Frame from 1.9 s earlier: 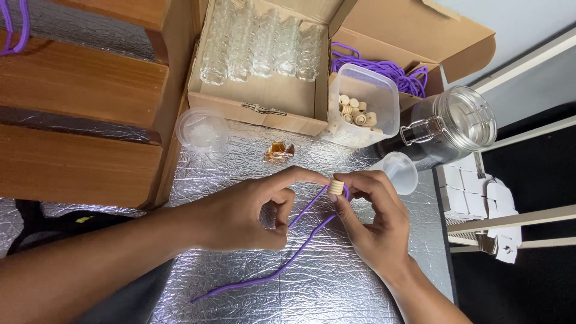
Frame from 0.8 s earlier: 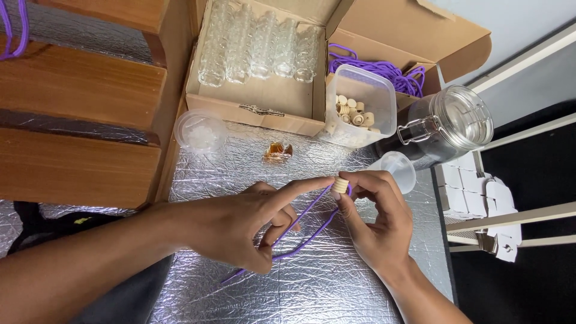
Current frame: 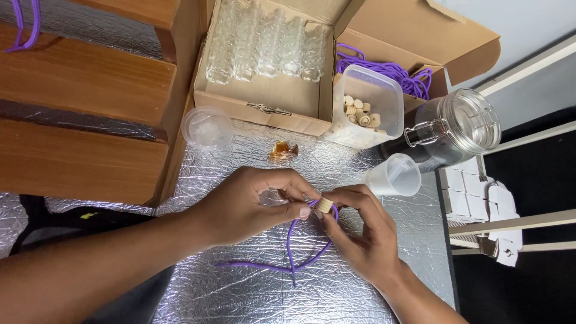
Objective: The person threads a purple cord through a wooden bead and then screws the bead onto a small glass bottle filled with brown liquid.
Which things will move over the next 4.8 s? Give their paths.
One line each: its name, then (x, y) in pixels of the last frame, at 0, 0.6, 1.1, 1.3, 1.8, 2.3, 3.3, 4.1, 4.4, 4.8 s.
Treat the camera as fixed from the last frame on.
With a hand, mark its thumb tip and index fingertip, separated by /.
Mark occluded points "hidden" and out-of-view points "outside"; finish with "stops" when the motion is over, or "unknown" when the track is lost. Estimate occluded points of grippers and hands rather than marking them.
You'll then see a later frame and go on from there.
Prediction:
purple cord: (292, 225) (290, 225) (312, 207) (314, 206) (313, 206) (310, 205) (337, 242) (306, 195) (307, 194) (309, 191)
ribbed wooden bottle cap: (324, 205) (332, 200) (337, 196) (339, 195) (339, 194) (321, 208) (323, 232) (295, 151) (293, 144) (288, 135)
left hand: (307, 213)/(317, 201) (306, 212)/(326, 194) (307, 217)/(331, 191) (305, 219)/(332, 189) (303, 219)/(332, 189) (309, 212)/(318, 190) (319, 235)/(328, 221) (291, 150)/(301, 139) (291, 144)/(298, 125) (290, 134)/(298, 118)
right hand: (324, 216)/(328, 198) (329, 210)/(336, 190) (333, 205)/(340, 188) (338, 206)/(343, 188) (336, 205)/(342, 187) (320, 219)/(323, 198) (337, 207)/(287, 234) (313, 245)/(309, 265) (311, 253)/(299, 268) (315, 274)/(308, 271)

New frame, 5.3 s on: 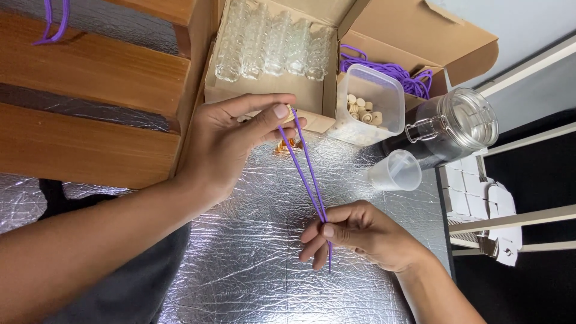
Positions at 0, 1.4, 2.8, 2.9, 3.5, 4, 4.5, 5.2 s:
purple cord: (311, 173) (307, 176) (316, 177) (319, 181) (317, 224) (314, 223) (316, 222) (320, 223)
ribbed wooden bottle cap: (288, 114) (290, 119) (298, 144) (303, 151) (329, 197) (329, 196) (331, 195) (333, 191)
left hand: (286, 112)/(293, 98) (291, 113)/(295, 103) (296, 142)/(305, 133) (302, 148)/(312, 139) (316, 196)/(317, 183) (314, 199)/(324, 192) (312, 196)/(325, 189) (309, 199)/(328, 185)
right hand: (321, 233)/(302, 241) (314, 253)/(292, 253) (319, 226)/(292, 210) (331, 210)/(309, 190) (330, 210)/(334, 187) (327, 208)/(332, 187) (330, 206)/(334, 186) (332, 203)/(335, 182)

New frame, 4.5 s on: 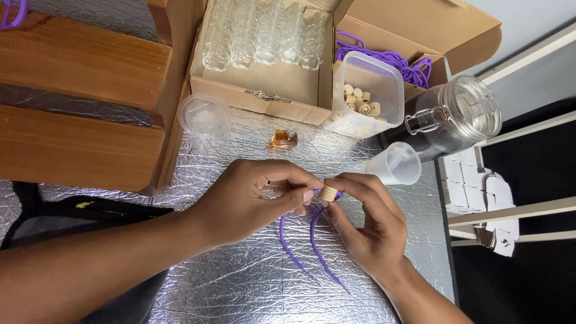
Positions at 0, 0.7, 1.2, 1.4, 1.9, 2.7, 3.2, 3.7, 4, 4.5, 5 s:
purple cord: (313, 223) (318, 224) (320, 225) (321, 225) (324, 225) (327, 227) (319, 229) (336, 234) (333, 230) (329, 234) (317, 240)
ribbed wooden bottle cap: (328, 193) (331, 190) (332, 189) (332, 189) (334, 188) (334, 187) (319, 201) (324, 218) (322, 210) (324, 215) (320, 202)
left hand: (309, 196)/(323, 188) (306, 199)/(325, 184) (304, 200)/(327, 185) (304, 202)/(327, 185) (302, 207)/(327, 184) (297, 216)/(331, 185) (314, 211)/(308, 189) (320, 229)/(338, 212) (317, 216)/(329, 199) (319, 226)/(331, 205) (317, 212)/(333, 196)
right hand: (327, 206)/(332, 184) (330, 202)/(333, 181) (330, 201)/(335, 179) (331, 201)/(335, 179) (331, 201)/(336, 179) (333, 199)/(337, 177) (318, 213)/(321, 189) (359, 182)/(309, 172) (338, 195)/(302, 226) (337, 196)/(277, 187) (331, 205)/(296, 230)

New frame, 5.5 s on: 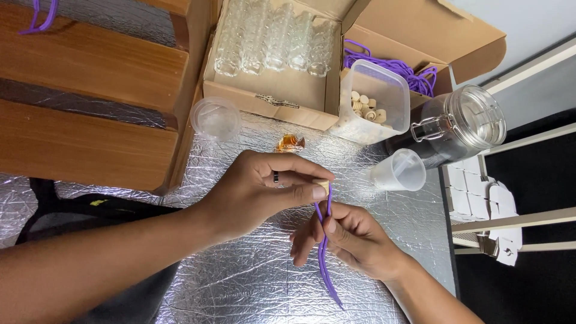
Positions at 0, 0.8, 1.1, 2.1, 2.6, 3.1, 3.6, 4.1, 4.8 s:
purple cord: (323, 236) (308, 178) (311, 185) (309, 186) (311, 189) (317, 228) (315, 231) stops
ribbed wooden bottle cap: (322, 188) (293, 111) (303, 114) (300, 112) (309, 130) (323, 190) stops
left hand: (322, 195)/(332, 178) (294, 115)/(305, 91) (306, 121)/(312, 92) (301, 114)/(305, 102) (309, 135)/(314, 121) (322, 194)/(328, 183) (319, 200)/(325, 188) (317, 198)/(324, 187) (319, 202)/(314, 175)
right hand: (326, 224)/(315, 246) (310, 258)/(303, 271) (309, 265)/(299, 277) (307, 266)/(296, 278) (308, 273)/(284, 271) (339, 198)/(331, 184) (327, 205)/(328, 189) (327, 202)/(325, 187) (325, 203)/(317, 181)

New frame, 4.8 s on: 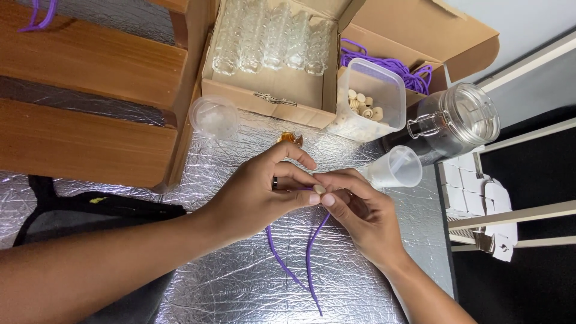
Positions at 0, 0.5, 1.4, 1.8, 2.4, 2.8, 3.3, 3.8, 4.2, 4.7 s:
purple cord: (317, 230) (315, 231) (324, 216) (322, 216) (321, 183) (314, 186) (309, 194) (309, 217) stops
ribbed wooden bottle cap: (320, 189) (318, 189) (315, 183) (317, 180) (317, 178) (318, 177) (318, 176) (314, 174) stops
left hand: (319, 199)/(314, 172) (319, 196)/(310, 168) (289, 260)/(296, 271) (283, 204)/(317, 209) (306, 173)/(314, 171) (308, 175)/(313, 173) (312, 184)/(317, 181) (311, 199)/(310, 200) (313, 206)/(316, 206) (311, 205)/(312, 209)
right hand: (324, 201)/(317, 178) (318, 202)/(314, 182) (324, 283)/(313, 278) (315, 279)/(305, 277) (337, 192)/(330, 190) (328, 196)/(324, 194) (319, 207)/(317, 203) (326, 204)/(326, 191) (322, 207)/(323, 197) (320, 211)/(318, 196)

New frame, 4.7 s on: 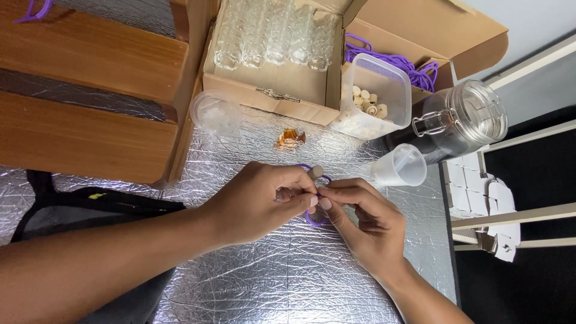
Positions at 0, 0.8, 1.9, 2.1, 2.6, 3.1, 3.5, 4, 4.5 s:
purple cord: (311, 219) (307, 208) (324, 203) (325, 198) (325, 203) (323, 201) (323, 201) (324, 198) (307, 201)
ribbed wooden bottle cap: (316, 172) (316, 171) (317, 168) (318, 163) (323, 166) (322, 165) (321, 166) (320, 166) (326, 164)
small round wooden bead: hidden hidden hidden hidden hidden hidden hidden (381, 112) (350, 185)
left hand: (314, 202)/(315, 206) (315, 215)/(311, 215) (312, 190)/(316, 181) (310, 185)/(314, 184) (310, 183)/(313, 186) (310, 180)/(314, 183) (308, 179)/(314, 181) stops
right hand: (323, 209)/(321, 193) (321, 208)/(320, 200) (373, 184)/(371, 181) (426, 173)/(426, 167) (376, 107)/(378, 116) (376, 116)/(379, 121) (388, 115)/(388, 100) (391, 123)/(383, 114) (352, 192)/(350, 185)

